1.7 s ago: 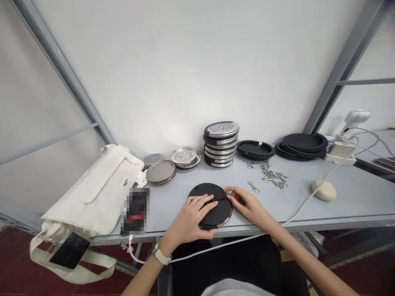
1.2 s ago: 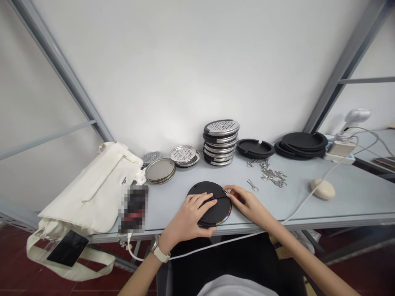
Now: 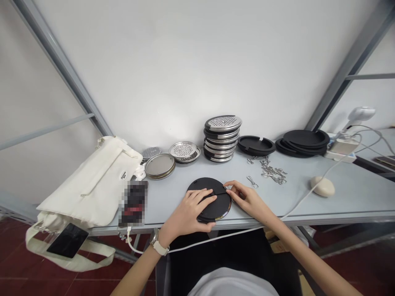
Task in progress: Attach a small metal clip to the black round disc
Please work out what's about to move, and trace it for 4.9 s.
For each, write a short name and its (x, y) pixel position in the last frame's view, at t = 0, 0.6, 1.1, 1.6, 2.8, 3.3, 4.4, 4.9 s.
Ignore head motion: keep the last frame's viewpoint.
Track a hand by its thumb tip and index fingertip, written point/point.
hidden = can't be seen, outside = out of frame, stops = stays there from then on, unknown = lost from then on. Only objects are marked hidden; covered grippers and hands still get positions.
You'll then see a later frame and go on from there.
right hand: (229, 190)/(224, 188) (230, 189)/(224, 184) (230, 190)/(222, 186) (229, 190)/(222, 187) (229, 188)/(231, 195) (228, 189)/(233, 196) (226, 186)/(236, 195) (226, 186)/(230, 195)

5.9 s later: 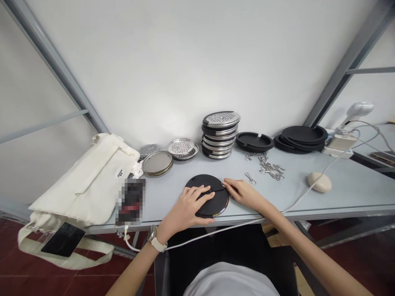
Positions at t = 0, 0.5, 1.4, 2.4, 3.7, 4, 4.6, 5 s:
left hand: (214, 221)/(215, 195) (219, 223)/(220, 187) (220, 217)/(224, 188) (224, 214)/(223, 187) (223, 213)/(222, 189) stops

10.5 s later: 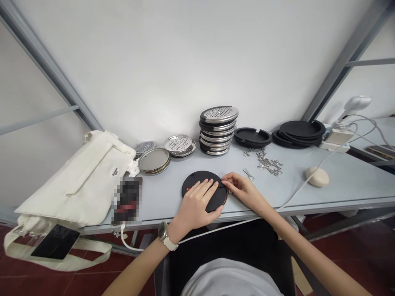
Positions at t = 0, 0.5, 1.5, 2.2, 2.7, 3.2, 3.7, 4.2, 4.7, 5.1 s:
small metal clip: (224, 184) (228, 190) (229, 195) (227, 193) (228, 191) (227, 189) stops
left hand: (220, 207)/(220, 183) (221, 212)/(223, 187) stops
right hand: (223, 181)/(222, 182) (228, 187)/(228, 187) (231, 193)/(227, 190) (228, 191)/(228, 188) (230, 190)/(223, 186) (229, 187)/(222, 182) (229, 188)/(227, 187) stops

